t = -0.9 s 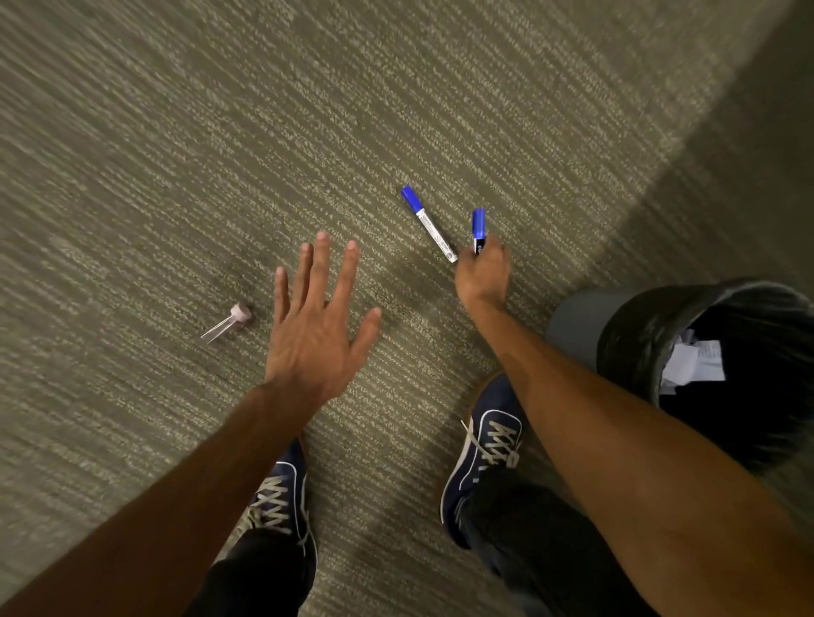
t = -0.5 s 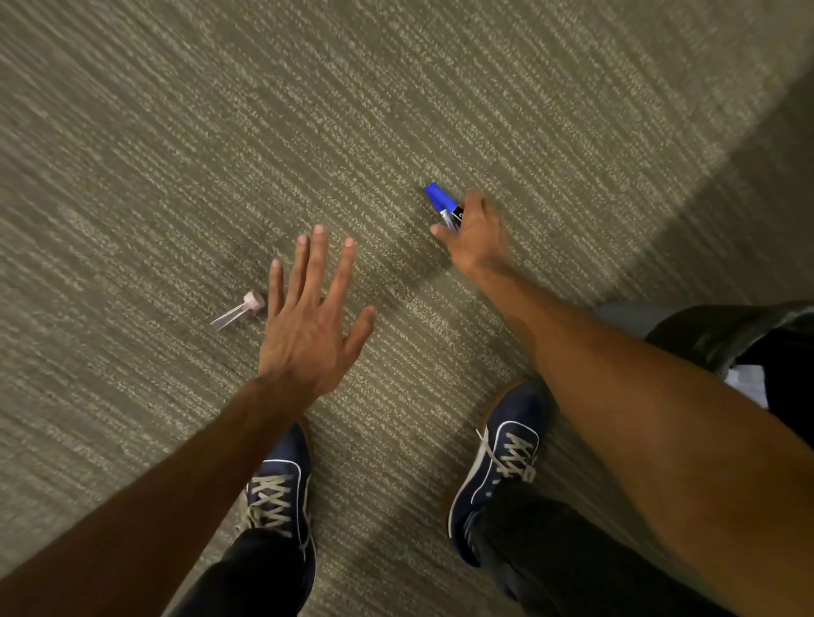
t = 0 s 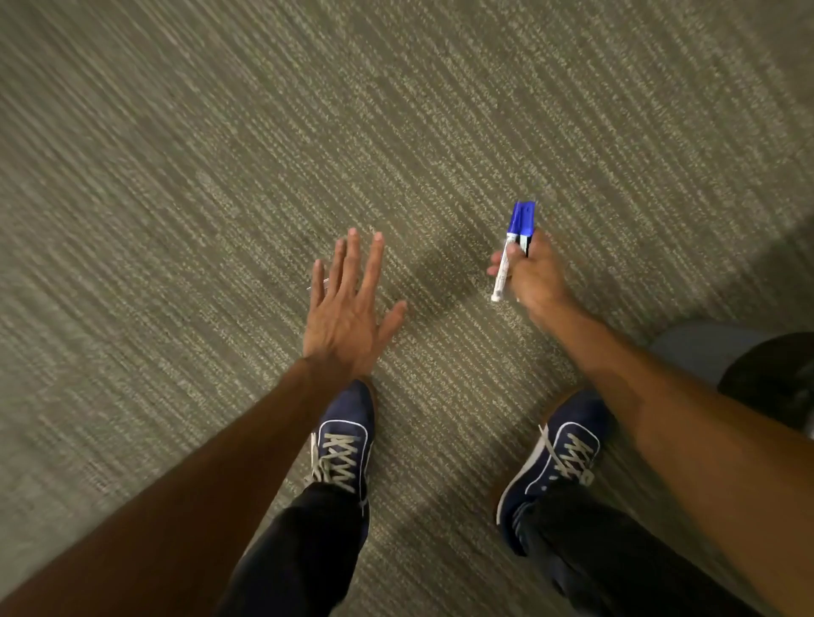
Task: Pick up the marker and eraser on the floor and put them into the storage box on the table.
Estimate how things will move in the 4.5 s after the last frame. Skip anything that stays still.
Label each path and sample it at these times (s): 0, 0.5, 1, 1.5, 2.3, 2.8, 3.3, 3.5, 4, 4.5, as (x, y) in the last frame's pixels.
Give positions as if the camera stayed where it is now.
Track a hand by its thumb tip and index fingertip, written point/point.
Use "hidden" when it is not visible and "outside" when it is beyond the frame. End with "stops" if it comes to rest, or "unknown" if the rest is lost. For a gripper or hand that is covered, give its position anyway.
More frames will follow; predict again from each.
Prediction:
blue-capped marker with black label: (525, 248) (462, 316) (489, 334) hidden hidden hidden hidden hidden hidden hidden
blue-capped marker with white barrel: (506, 253) (444, 319) (462, 329) hidden hidden hidden hidden hidden hidden hidden
small clear eraser tube with pink cap: (326, 282) (343, 276) (378, 298) (441, 513) hidden hidden hidden hidden hidden hidden
left hand: (404, 299)/(373, 238) (339, 293)/(333, 265) (390, 308)/(378, 296) unknown
right hand: (513, 249)/(509, 242) (452, 314)/(449, 307) (471, 324)/(460, 316) unknown

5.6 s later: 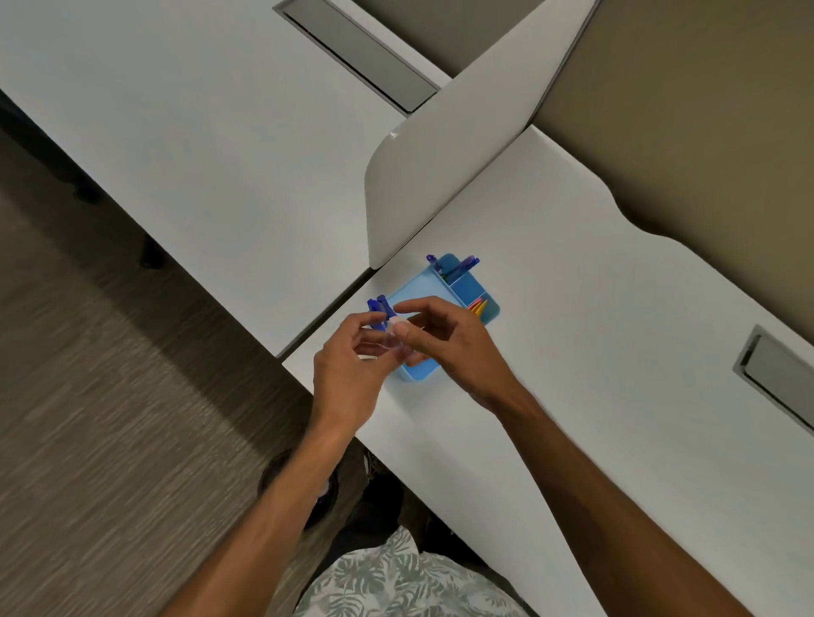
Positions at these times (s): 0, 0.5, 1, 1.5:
small clear eraser tube with pink cap: (392, 337) (481, 297) (471, 291) (469, 287)
left hand: (409, 345)/(385, 315) (447, 339)/(424, 313) (435, 350)/(405, 300) (423, 344)/(389, 293)
right hand: (397, 324)/(395, 310) (495, 292)/(497, 283) (464, 286)/(471, 286) (462, 283)/(469, 286)

